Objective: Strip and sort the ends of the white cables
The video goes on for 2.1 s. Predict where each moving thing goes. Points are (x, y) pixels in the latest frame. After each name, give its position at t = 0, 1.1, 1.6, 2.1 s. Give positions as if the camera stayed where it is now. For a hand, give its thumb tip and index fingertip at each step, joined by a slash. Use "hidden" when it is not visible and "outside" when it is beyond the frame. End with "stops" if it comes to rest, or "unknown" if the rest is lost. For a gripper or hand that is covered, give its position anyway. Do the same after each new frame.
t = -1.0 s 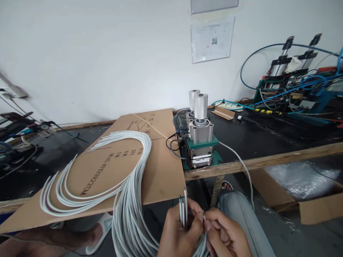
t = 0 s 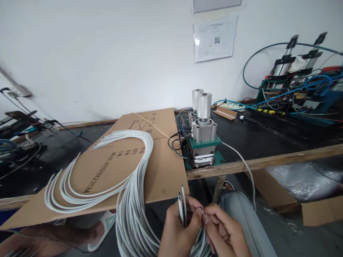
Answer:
left hand: (206, 208)/(202, 213) (204, 215)/(201, 221) (200, 206)/(194, 217) (199, 206)/(195, 218)

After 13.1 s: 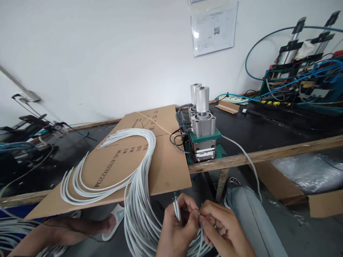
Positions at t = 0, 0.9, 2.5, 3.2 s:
handful of white cables: (178, 213) (178, 212) (206, 193) (206, 182)
left hand: (204, 209)/(195, 214) (194, 202)/(191, 213) (203, 193)/(204, 196) (203, 182)/(205, 173)
right hand: (199, 216)/(200, 233) (197, 213)/(196, 230) (214, 173)/(211, 173) (217, 172)/(205, 165)

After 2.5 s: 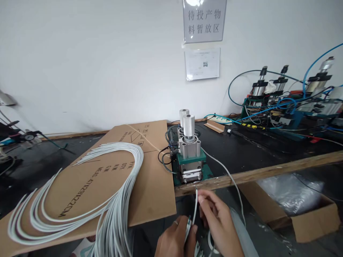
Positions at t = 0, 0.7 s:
handful of white cables: (192, 221) (192, 209)
left hand: (189, 222)/(191, 226) (189, 208)/(192, 197)
right hand: (201, 198)/(198, 198) (203, 196)/(192, 188)

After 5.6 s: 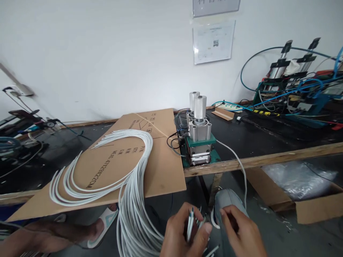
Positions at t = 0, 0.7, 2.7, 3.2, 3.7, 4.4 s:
handful of white cables: hidden (197, 225) (188, 208) (187, 211) (188, 213) (187, 215)
right hand: (216, 212)/(219, 223) (200, 213)/(201, 226) unknown

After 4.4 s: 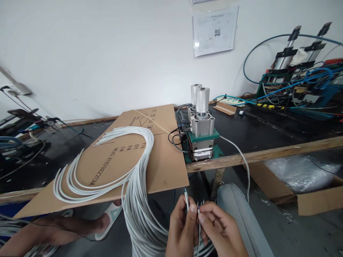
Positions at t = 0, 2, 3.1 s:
handful of white cables: (190, 211) (200, 184) (206, 175)
left hand: (197, 204)/(196, 215) (197, 188)/(201, 189) (203, 178)/(208, 183)
right hand: (199, 212)/(197, 219) (212, 169)/(210, 165) (214, 171)/(206, 165)

